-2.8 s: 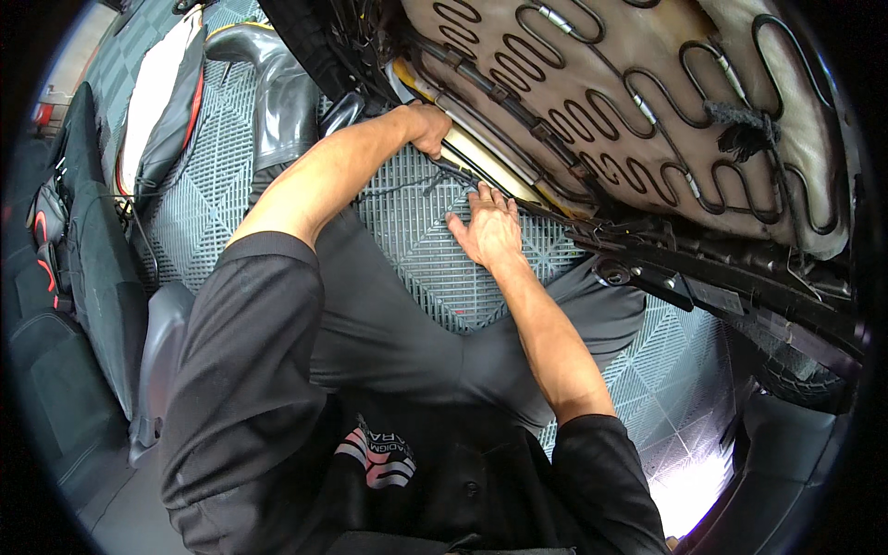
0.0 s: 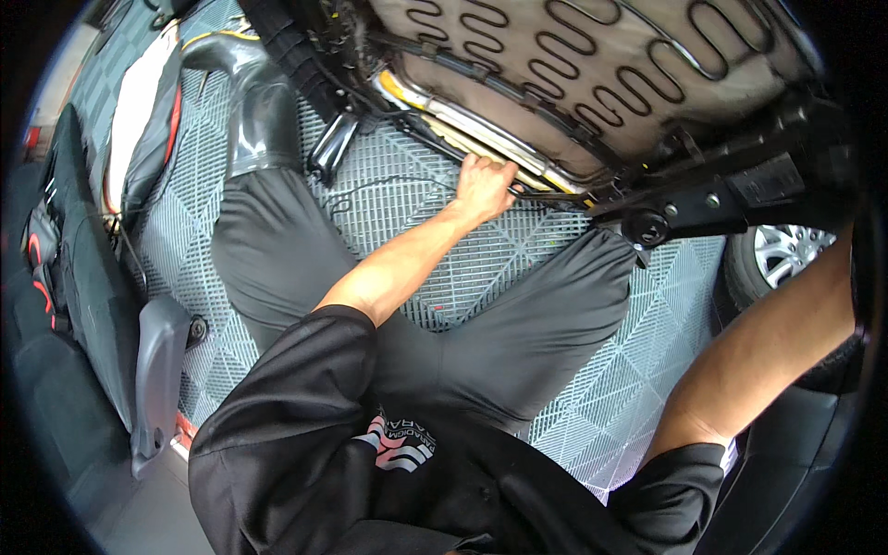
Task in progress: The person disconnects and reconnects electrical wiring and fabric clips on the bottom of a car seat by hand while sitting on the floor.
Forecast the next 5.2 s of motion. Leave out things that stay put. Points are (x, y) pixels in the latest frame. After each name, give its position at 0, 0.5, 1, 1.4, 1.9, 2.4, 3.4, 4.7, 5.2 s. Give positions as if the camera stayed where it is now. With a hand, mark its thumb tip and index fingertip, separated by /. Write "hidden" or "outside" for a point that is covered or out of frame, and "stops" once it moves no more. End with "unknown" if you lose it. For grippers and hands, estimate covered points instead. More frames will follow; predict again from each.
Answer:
car seat with exposed springs: (583, 69) (574, 30) (592, 15) (580, 27) (585, 58) (586, 52) hidden (572, 55) (572, 55)
thin black cord: hidden hidden hidden (329, 79) (252, 36) (327, 92) (292, 138) (299, 149) (320, 104)
left hand: (517, 197)/(507, 181) (501, 225)/(510, 174) (352, 72)/(354, 65) (336, 75)/(333, 75) (228, 51)/(238, 63) (230, 15)/(261, 75) (348, 176)/(330, 237) (305, 185)/(314, 187) (320, 218)/(313, 196)

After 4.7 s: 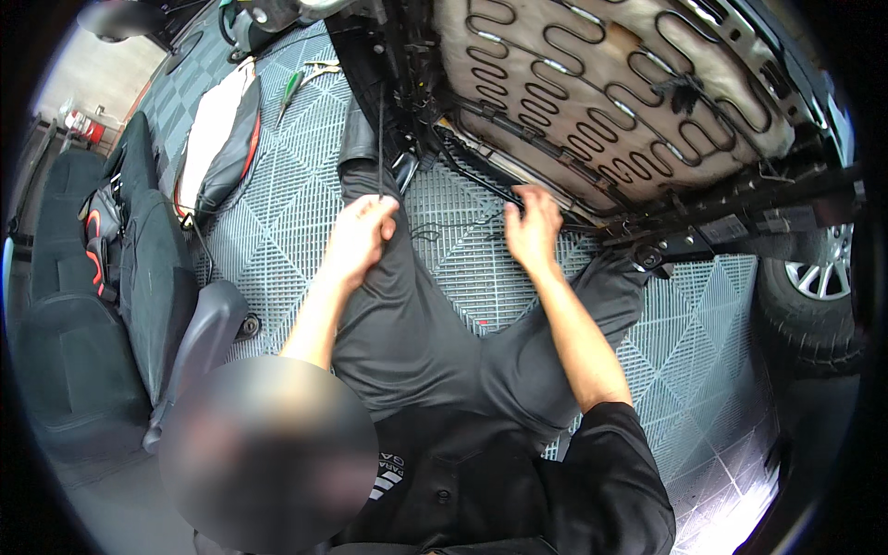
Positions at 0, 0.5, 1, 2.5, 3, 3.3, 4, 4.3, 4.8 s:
car seat with exposed springs: (590, 111) (590, 111) (591, 82) (598, 124) (599, 110) stops
thin black cord: (382, 173) (402, 140) (422, 74) (405, 134) (418, 135) (412, 139) (409, 141) (408, 136) (431, 166)
left hand: (386, 202)/(391, 205) (396, 228)/(389, 213) (416, 15)/outside (411, 17)/(312, 15) (482, 199)/(486, 188) (534, 200)/(534, 182) (553, 193)/(554, 188) (443, 350)/(443, 330) (399, 131)/(406, 103)
right hand: (508, 204)/(514, 188) (408, 149)/(403, 161) (418, 79)/(420, 121) (356, 141)/(369, 191) (357, 176)/(394, 213) (363, 180)/(396, 212) (366, 173)/(403, 211) (374, 177)/(404, 208) (468, 204)/(481, 223)

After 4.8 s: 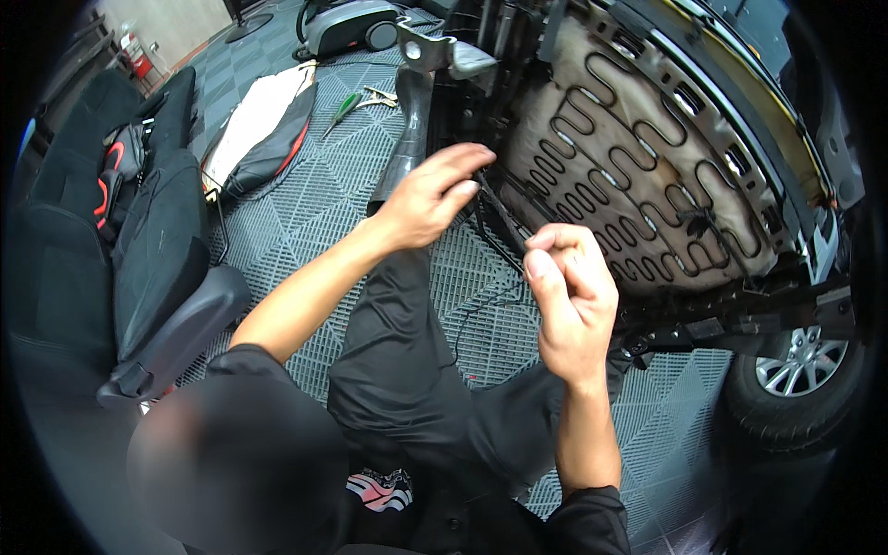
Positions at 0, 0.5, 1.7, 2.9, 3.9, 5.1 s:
thin black cord: (511, 225) (499, 265) (483, 173) (494, 189) (416, 93) outside
left hand: (468, 187)/(480, 165) (399, 206)/(408, 187) (436, 138)/(429, 126) (466, 179)/(463, 164) (472, 101)/(481, 128) (466, 144)/(480, 117)
right hand: (532, 261)/(535, 279) (520, 294)/(527, 302) (498, 180)/(502, 158) (533, 142)/(550, 127) outside unknown

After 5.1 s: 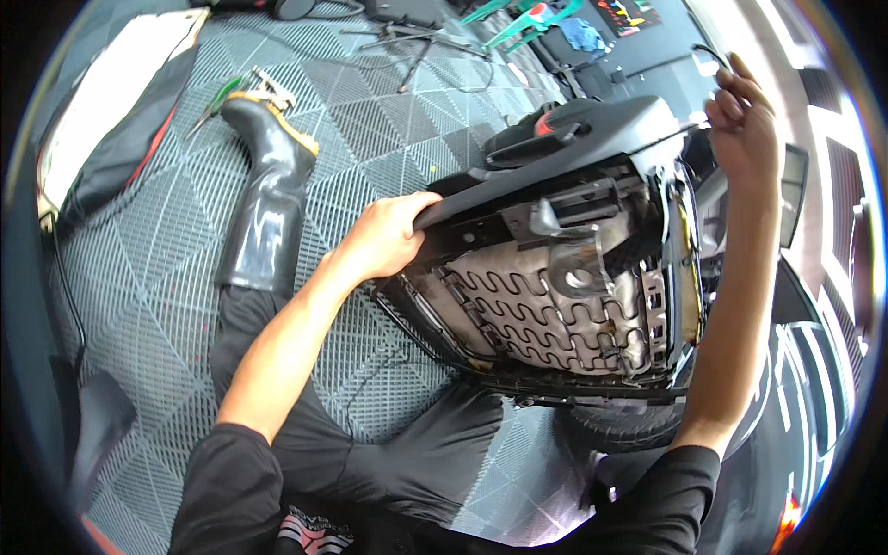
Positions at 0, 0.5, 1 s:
thin black cord: (659, 142) (659, 193) (546, 250)
left hand: (417, 233)/(440, 204) (400, 230)/(417, 175) (473, 251)/(473, 208)
right hand: (740, 86)/(733, 63) (778, 140)/(769, 102) (490, 336)/(484, 345)

